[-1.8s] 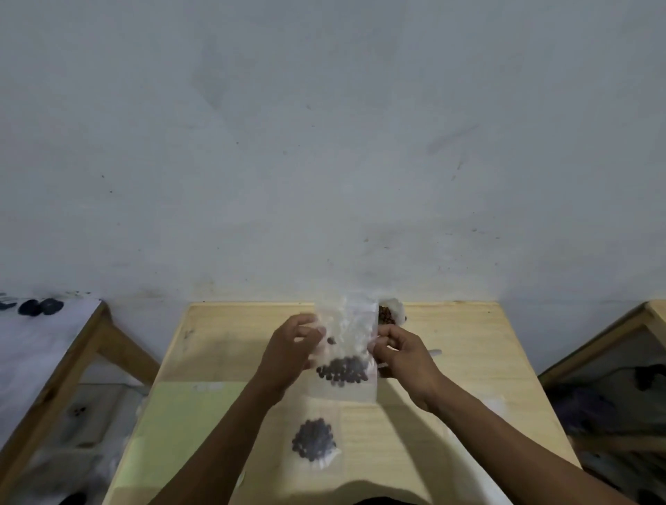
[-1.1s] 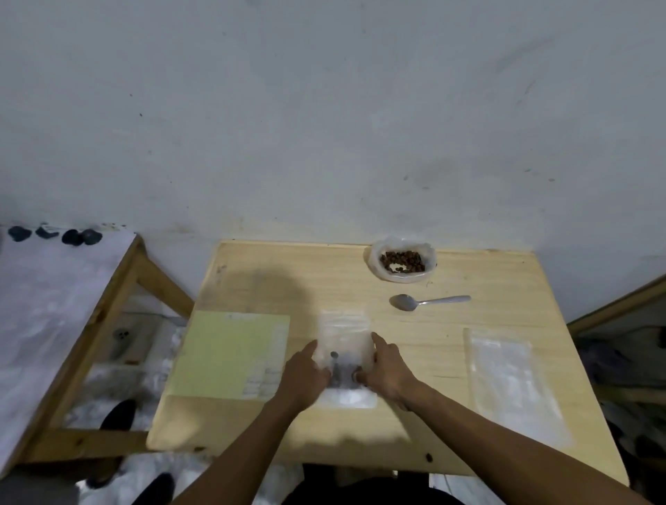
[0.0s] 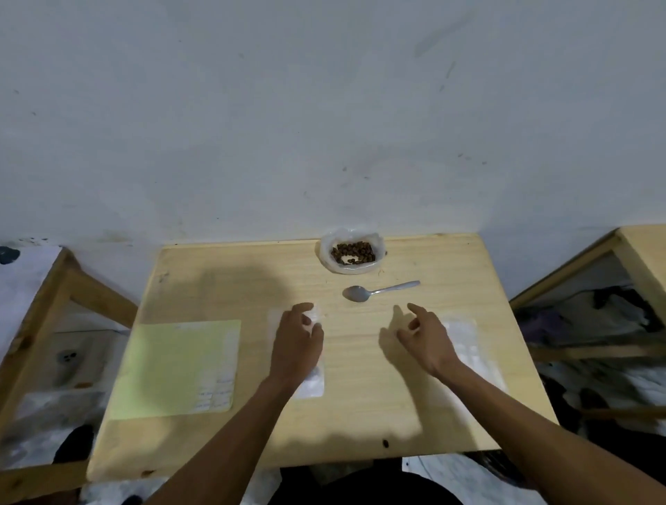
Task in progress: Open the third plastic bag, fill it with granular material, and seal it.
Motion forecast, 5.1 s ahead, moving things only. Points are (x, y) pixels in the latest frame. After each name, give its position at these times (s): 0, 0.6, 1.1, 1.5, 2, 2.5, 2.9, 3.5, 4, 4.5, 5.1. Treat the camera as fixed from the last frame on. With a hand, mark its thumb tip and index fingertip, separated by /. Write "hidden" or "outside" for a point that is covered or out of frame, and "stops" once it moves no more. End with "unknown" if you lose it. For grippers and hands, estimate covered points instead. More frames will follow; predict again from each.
clear zip bag for coffee beans: (465, 359) (449, 359) (419, 296) (384, 276) (374, 280) (381, 297) (377, 300) (365, 300) (342, 304) (281, 313) (295, 291)
left hand: (316, 325)/(313, 307) (437, 357)/(428, 350) (400, 273)/(394, 267) (380, 266)/(383, 268) (372, 273)/(371, 266) (369, 297)/(365, 268) (401, 311)/(375, 262) (384, 317)/(347, 276) (349, 306)/(327, 271) (283, 315)/(263, 284) (300, 297)/(278, 270)
right hand: (398, 331)/(410, 306) (462, 355)/(477, 339) (428, 311)/(420, 282) (393, 277)/(382, 274) (381, 281)/(372, 277) (406, 284)/(393, 284) (390, 283)/(383, 298) (379, 283)/(386, 279) (348, 299)/(342, 303) (396, 318)/(394, 306) (393, 294)/(392, 292)

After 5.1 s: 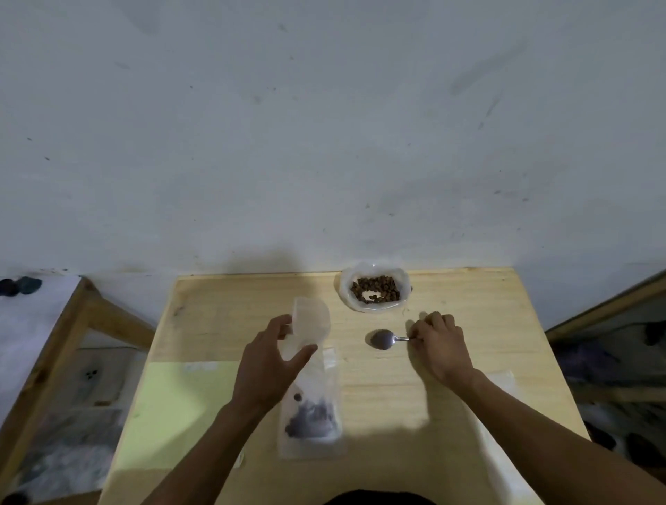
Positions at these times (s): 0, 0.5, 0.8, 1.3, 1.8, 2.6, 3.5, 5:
clear zip bag for coffee beans: (309, 340) (327, 330) (355, 333) (370, 334) (353, 322) (357, 319) (370, 325) (369, 331)
metal spoon: (399, 338) (412, 280) (413, 274) (411, 295) (431, 269) (421, 265) (409, 295) (413, 277)
left hand: (315, 347)/(292, 315) (333, 331)/(314, 304) (362, 339)/(349, 306) (375, 342)/(365, 309) (360, 323)/(342, 294) (363, 324)/(343, 293) (375, 332)/(364, 299) (373, 340)/(363, 306)
right hand: (417, 337)/(415, 335) (439, 285)/(431, 273) (425, 266)/(416, 264) (423, 295)/(413, 290) (462, 266)/(450, 262) (440, 252)/(427, 248) (424, 301)/(413, 295) (423, 279)/(412, 274)

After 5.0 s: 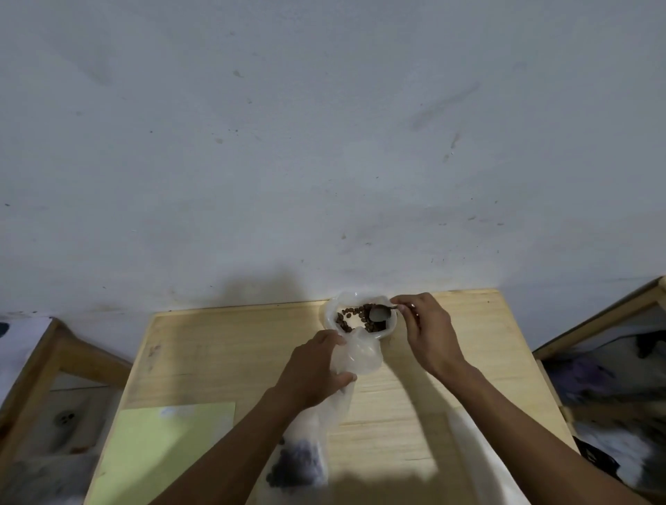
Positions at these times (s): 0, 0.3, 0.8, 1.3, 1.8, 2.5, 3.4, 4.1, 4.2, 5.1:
clear zip bag for coffee beans: (352, 364) (356, 359) (354, 354) (338, 348) (325, 350) (324, 367) (364, 376) (362, 381) (362, 382) (344, 415)
metal spoon: (391, 309) (389, 320) (397, 307) (401, 306) (395, 305) (395, 368) (399, 376) stops
left hand: (356, 375)/(345, 337) (361, 375)/(352, 337) (358, 370)/(346, 334) (345, 350)/(328, 317) (332, 346)/(316, 316) (329, 362)/(306, 329) (338, 358)/(332, 333) (326, 335)/(324, 338) (328, 336)/(327, 339) (309, 345)/(311, 350)
right hand: (404, 308)/(393, 303) (409, 312)/(397, 314) (433, 305)/(421, 300) (432, 291)/(417, 293) (431, 295)/(417, 295) (428, 358)/(433, 357) (379, 329)/(380, 345) (385, 322)/(385, 331) (378, 328)/(379, 324) (363, 348)/(377, 349)

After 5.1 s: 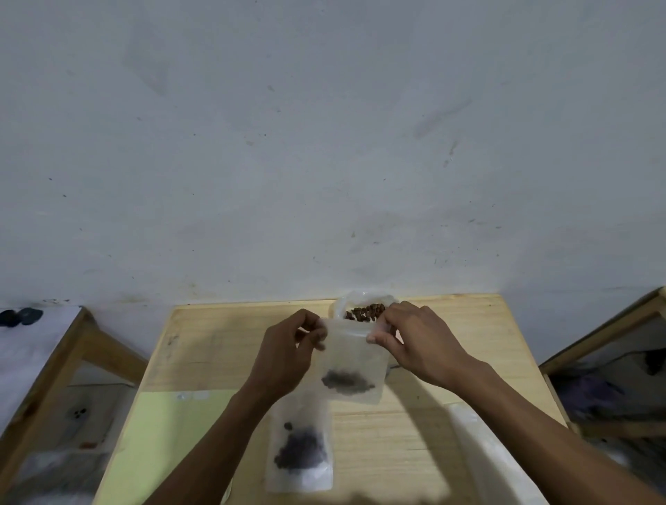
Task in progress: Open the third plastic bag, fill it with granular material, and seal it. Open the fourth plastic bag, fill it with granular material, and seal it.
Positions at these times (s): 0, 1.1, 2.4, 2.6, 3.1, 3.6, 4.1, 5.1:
clear zip bag for coffee beans: (352, 360) (298, 430) (304, 441) stops
clear zip bag for coffee beans: (492, 453) (492, 453) (501, 450) (488, 425) (405, 348) (386, 323) (382, 329) (387, 334)
left hand: (319, 330)/(321, 335) (286, 428)/(280, 401) (478, 442)/(473, 430) (457, 406)/(455, 388) (386, 319)/(398, 322) (382, 321)/(391, 320) (381, 328)/(382, 331) (379, 348)/(377, 318)
right hand: (369, 333)/(382, 336) (309, 447)/(319, 426) (515, 446)/(533, 436) (515, 415)/(518, 419) (412, 376)/(396, 327) (390, 328)/(384, 310) (390, 330)/(380, 335) (414, 319)/(405, 325)

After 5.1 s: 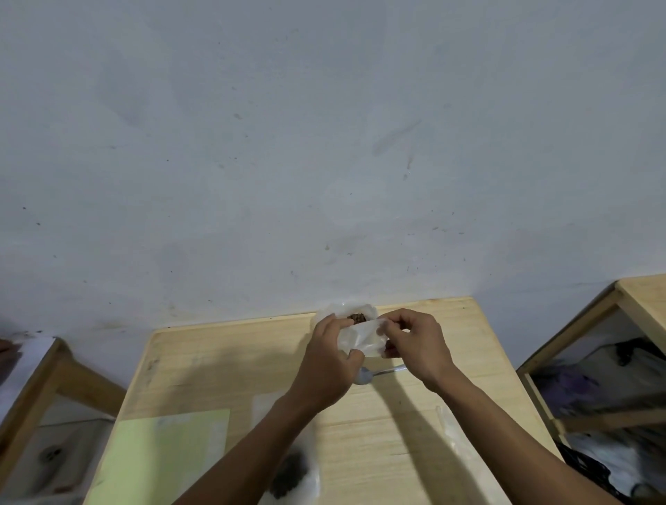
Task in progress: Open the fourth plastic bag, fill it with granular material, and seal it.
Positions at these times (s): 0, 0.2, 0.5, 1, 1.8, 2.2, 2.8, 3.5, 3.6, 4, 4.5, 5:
clear zip bag for coffee beans: (361, 338) (363, 335) (352, 341) (323, 346) (308, 360) (339, 354) (343, 360) (321, 339) (318, 339) (326, 337) (317, 336) (328, 352)
metal spoon: (380, 372) (380, 372) (380, 372) (380, 372) (386, 325) (377, 322) (371, 336) (388, 321) (388, 314) (370, 319) (384, 309) (370, 331)
left hand: (355, 353)/(353, 325) (363, 348)/(354, 319) (370, 368)/(342, 324) (323, 358)/(312, 327) (314, 370)/(299, 345) (335, 374)/(331, 346) (339, 374)/(338, 341) (323, 353)/(310, 326) (319, 352)/(306, 325) (322, 350)/(313, 323) (317, 349)/(303, 324) (327, 367)/(318, 336)
right hand: (387, 323)/(379, 329) (392, 318)/(381, 317) (384, 328)/(374, 321) (389, 350)/(381, 342) (414, 342)/(396, 331) (394, 313)/(388, 310) (389, 334)/(382, 331) (414, 316)/(407, 313) (417, 310)/(410, 307) (395, 314)/(385, 313) (410, 307)/(401, 304) (386, 333)/(376, 329)

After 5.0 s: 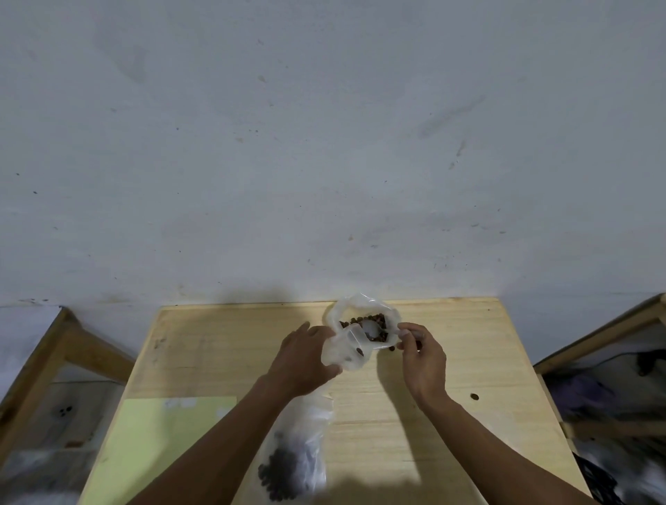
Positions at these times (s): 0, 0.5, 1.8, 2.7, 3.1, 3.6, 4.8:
clear zip bag for coffee beans: (346, 351) (336, 339) (349, 345) (345, 337) (346, 336) (307, 330) (339, 342)
metal spoon: (390, 330) (399, 317) (389, 312) (410, 299) (387, 303) (414, 315) (391, 388)
left hand: (342, 365)/(334, 330) (337, 352)/(325, 323) (346, 360)/(343, 326) (347, 351)/(336, 321) (352, 342)/(341, 315) (318, 340)/(301, 320) (349, 357)/(333, 327)
right hand: (408, 333)/(397, 328) (427, 319)/(420, 313) (405, 320)/(392, 311) (443, 294)/(432, 293) (408, 288)/(396, 291) (451, 302)/(447, 305) (357, 342)/(362, 324)

